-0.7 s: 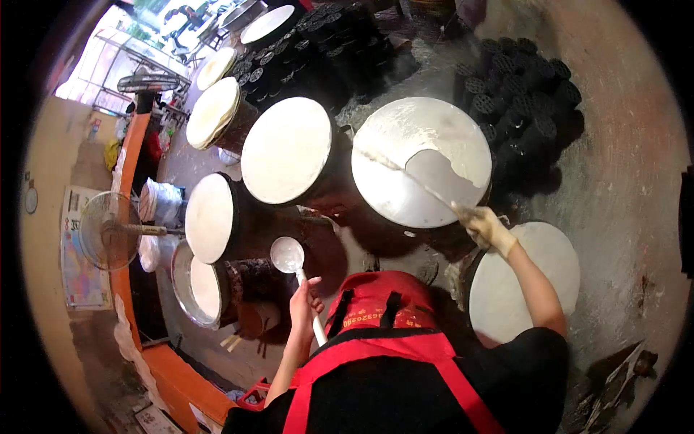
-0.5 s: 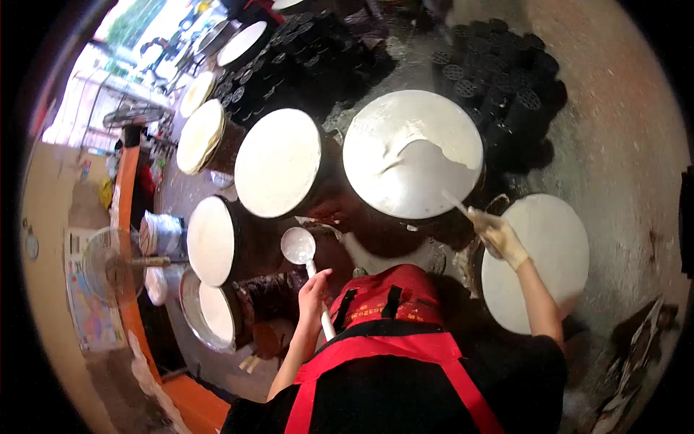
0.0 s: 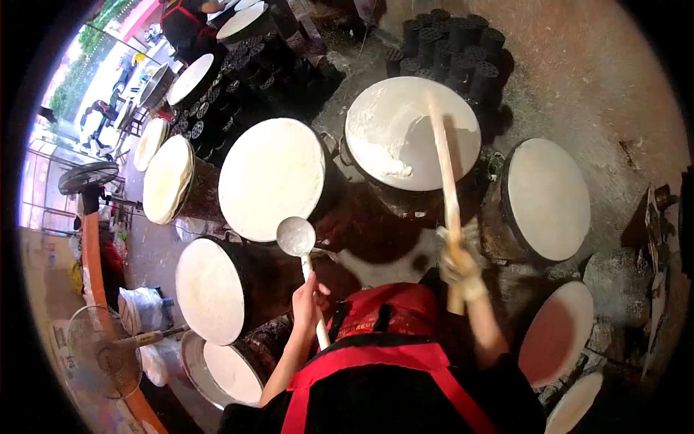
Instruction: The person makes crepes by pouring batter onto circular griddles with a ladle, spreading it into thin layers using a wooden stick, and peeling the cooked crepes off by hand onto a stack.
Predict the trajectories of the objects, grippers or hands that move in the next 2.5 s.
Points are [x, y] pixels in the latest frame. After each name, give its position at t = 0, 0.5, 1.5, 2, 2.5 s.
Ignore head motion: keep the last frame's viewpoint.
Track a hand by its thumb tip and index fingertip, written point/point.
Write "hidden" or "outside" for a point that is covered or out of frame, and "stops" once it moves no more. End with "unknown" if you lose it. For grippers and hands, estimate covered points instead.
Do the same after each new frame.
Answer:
metal ladle with white handle: [307, 265] [257, 323] [349, 280] [377, 269] [349, 266]
wooden spreading stick: [450, 197] [350, 179] [434, 209] [479, 175] [487, 159]
left hand: [311, 274]/[324, 292] [264, 330]/[277, 328] [361, 288]/[371, 288] [387, 275]/[398, 273] [354, 276]/[366, 276]
right hand: [453, 242]/[439, 241] [344, 190]/[345, 188] [451, 229]/[446, 215] [495, 195]/[486, 192] [480, 176]/[481, 165]

